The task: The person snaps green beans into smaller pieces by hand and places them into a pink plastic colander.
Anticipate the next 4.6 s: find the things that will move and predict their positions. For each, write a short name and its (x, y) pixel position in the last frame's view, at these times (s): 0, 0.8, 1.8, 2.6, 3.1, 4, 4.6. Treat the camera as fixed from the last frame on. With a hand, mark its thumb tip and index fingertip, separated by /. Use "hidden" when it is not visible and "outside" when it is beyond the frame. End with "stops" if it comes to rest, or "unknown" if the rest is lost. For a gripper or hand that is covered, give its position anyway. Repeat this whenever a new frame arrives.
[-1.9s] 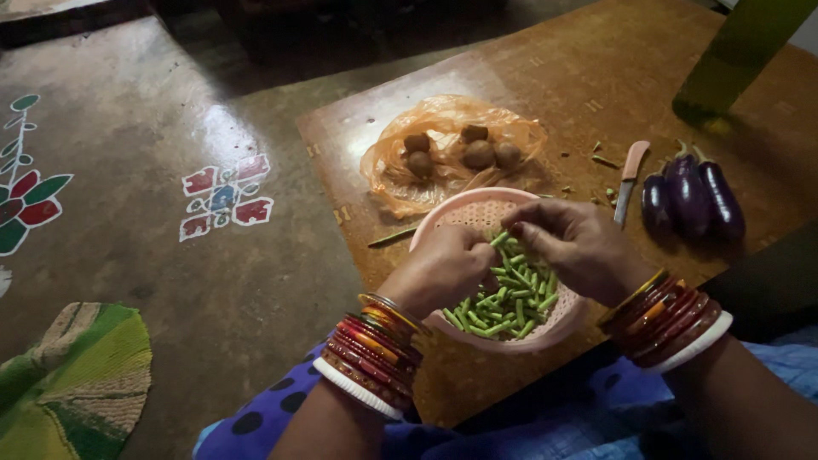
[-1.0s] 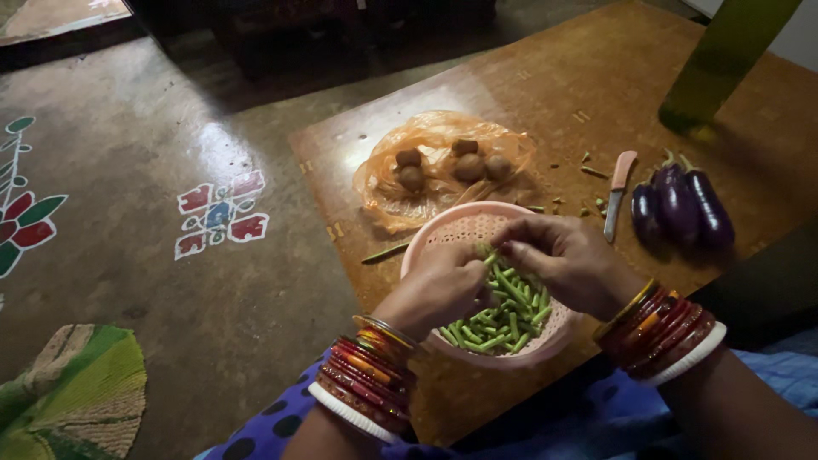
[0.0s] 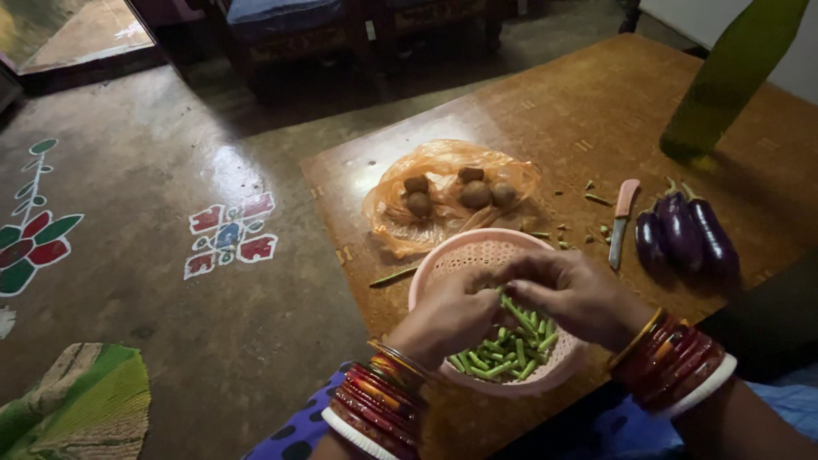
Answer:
short green bean: (501, 293) (495, 282) (496, 283) (484, 291) (497, 292) (490, 303) (504, 270)
left hand: (497, 293)/(519, 294) (489, 297)/(505, 298) (466, 284)/(482, 283) (450, 272)/(468, 281) (495, 296)/(507, 288) (492, 313)/(488, 330) (501, 271)/(508, 273)
right hand: (516, 290)/(495, 281) (518, 290)/(492, 269) (519, 292)/(501, 280) (503, 302)/(502, 298) (523, 288)/(505, 282) (503, 317)/(487, 304) (529, 250)/(504, 252)

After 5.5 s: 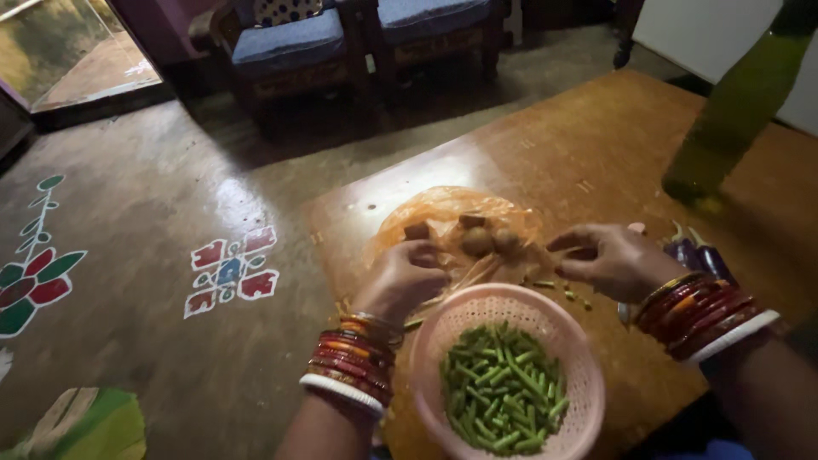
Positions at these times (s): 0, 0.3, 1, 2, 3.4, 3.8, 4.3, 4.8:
long green bean: (414, 323) (414, 323) hidden (460, 318) (498, 349) (462, 323) (505, 352) (499, 354)
left hand: (445, 266)/(443, 253) (486, 187)/(457, 208) (477, 246)/(482, 256) (437, 333)/(439, 329) (500, 350)/(506, 353) (461, 321)/(470, 326) (505, 362)/(511, 340) (490, 369)/(499, 385)
right hand: (546, 263)/(549, 245) (516, 231)/(506, 220) (516, 301)/(519, 300) (516, 330)/(494, 307) (508, 360)/(509, 356) (545, 326)/(544, 327) (524, 341)/(503, 339) (518, 360)/(508, 354)

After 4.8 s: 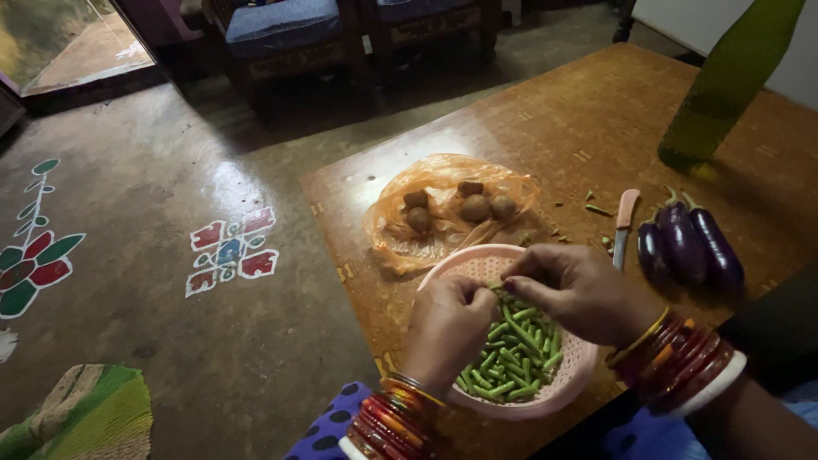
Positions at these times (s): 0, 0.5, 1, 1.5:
left hand: (488, 299)/(497, 314) (492, 293)/(489, 254) (465, 290)/(476, 312) (490, 312)/(508, 317)
right hand: (515, 289)/(505, 287) (511, 301)/(484, 287) (510, 302)/(500, 292) (522, 288)/(507, 282)

